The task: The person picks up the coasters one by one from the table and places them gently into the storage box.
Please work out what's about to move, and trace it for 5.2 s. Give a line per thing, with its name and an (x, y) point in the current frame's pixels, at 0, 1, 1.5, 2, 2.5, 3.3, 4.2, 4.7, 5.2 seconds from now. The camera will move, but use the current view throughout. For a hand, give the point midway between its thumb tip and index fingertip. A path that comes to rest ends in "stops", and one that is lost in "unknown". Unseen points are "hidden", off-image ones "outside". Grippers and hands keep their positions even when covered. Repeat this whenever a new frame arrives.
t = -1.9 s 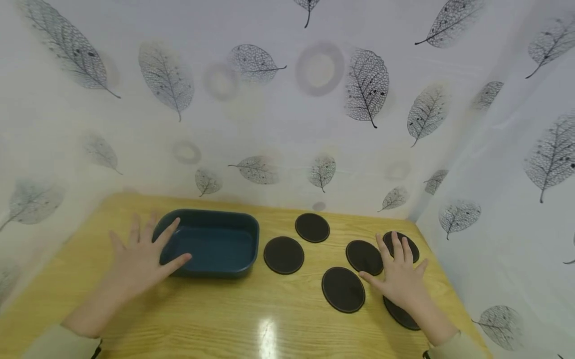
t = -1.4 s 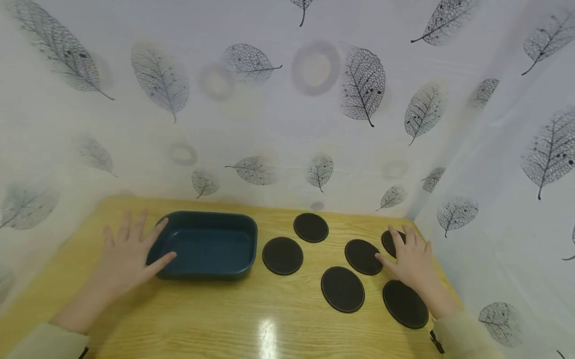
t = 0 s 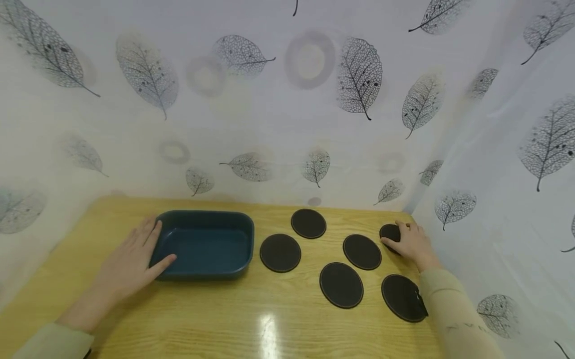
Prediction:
round black coaster: (396, 238) (396, 238) (395, 235) (378, 221) (356, 214) (304, 206) (241, 227) (222, 238) (219, 246)
right hand: (389, 229) (389, 232) (387, 228) (371, 216) (348, 211) (295, 205) (230, 229) (209, 240) (205, 245)

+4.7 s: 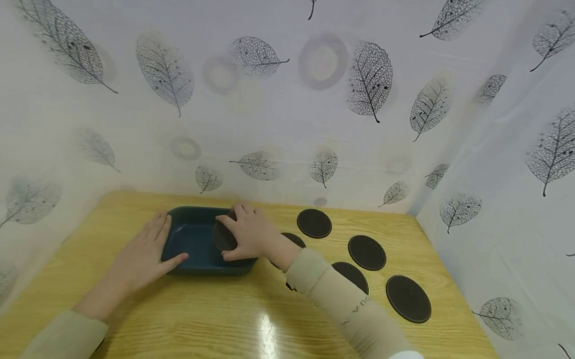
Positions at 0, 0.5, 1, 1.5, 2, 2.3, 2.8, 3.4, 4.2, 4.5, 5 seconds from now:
round black coaster: (231, 234) (227, 242) (230, 248) stops
round black coaster: (314, 223) (314, 223) (314, 223) (314, 223) (314, 223) (314, 223) (313, 222) (313, 221) (313, 221) (313, 219) (303, 215)
right hand: (218, 236) (214, 242) (219, 237) (246, 225) (278, 217) (290, 217) (298, 220) (299, 221) (300, 223) (300, 221) (289, 220)

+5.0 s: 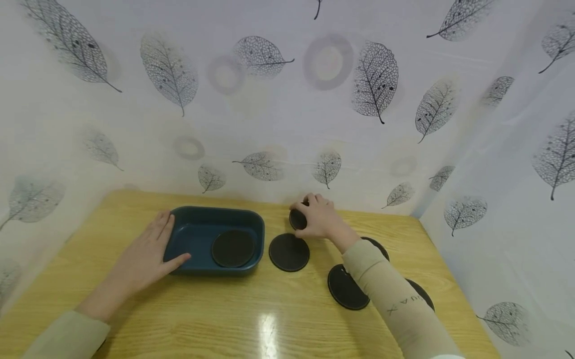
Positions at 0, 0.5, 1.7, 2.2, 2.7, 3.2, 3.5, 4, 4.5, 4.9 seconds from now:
round black coaster: (305, 216) (285, 218) (232, 236) (229, 241) (233, 245) stops
right hand: (291, 220) (271, 223) (219, 242) (214, 245) (218, 244) (237, 241) (249, 241) (270, 247) (275, 252) (273, 256)

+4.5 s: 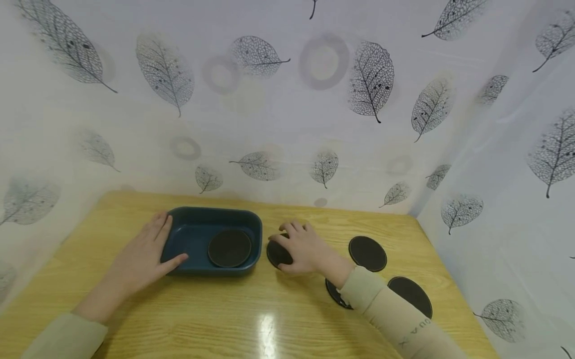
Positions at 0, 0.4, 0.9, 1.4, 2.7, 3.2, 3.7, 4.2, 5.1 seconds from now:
round black coaster: (287, 251) (286, 251) (286, 250) (287, 250) (283, 227) (259, 226) (238, 230) (229, 240) (231, 245)
right hand: (272, 252) (271, 256) (270, 257) (270, 257) (268, 233) (246, 231) (225, 239) (214, 246) (220, 244)

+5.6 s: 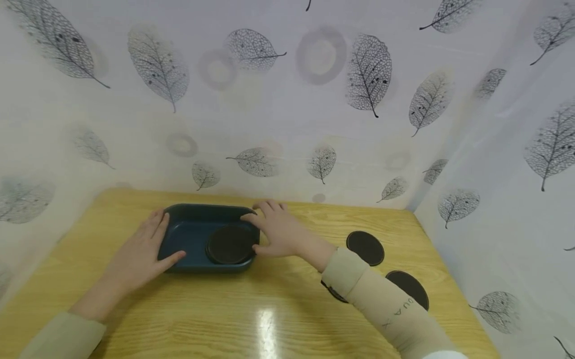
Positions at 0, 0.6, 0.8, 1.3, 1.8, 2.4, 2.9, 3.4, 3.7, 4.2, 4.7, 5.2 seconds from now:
round black coaster: (365, 248) (365, 248) (365, 248) (365, 248) (365, 248) (364, 247) (365, 247) (365, 247) (364, 246) (361, 238) (341, 229) (314, 222)
right hand: (246, 232) (282, 229) (294, 229) (321, 232) (340, 240) (348, 246) (349, 245) (349, 246) (348, 245) (347, 239) (327, 233) (300, 226)

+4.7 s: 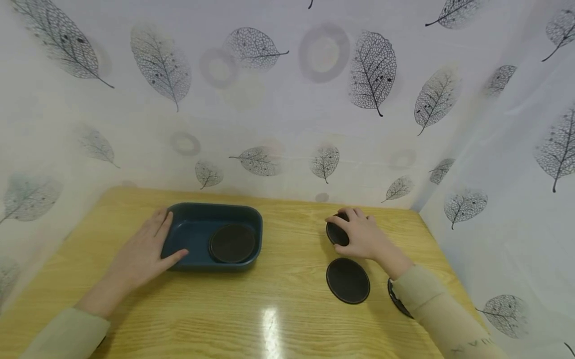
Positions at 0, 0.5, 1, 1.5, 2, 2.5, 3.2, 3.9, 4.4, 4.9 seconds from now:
round black coaster: (344, 229) (316, 222) (287, 219) (261, 217) (239, 222) (230, 232) (232, 240) stops
right hand: (330, 233) (302, 226) (273, 224) (247, 223) (225, 230) (215, 238) (221, 237) (253, 242) (283, 249) (307, 258)

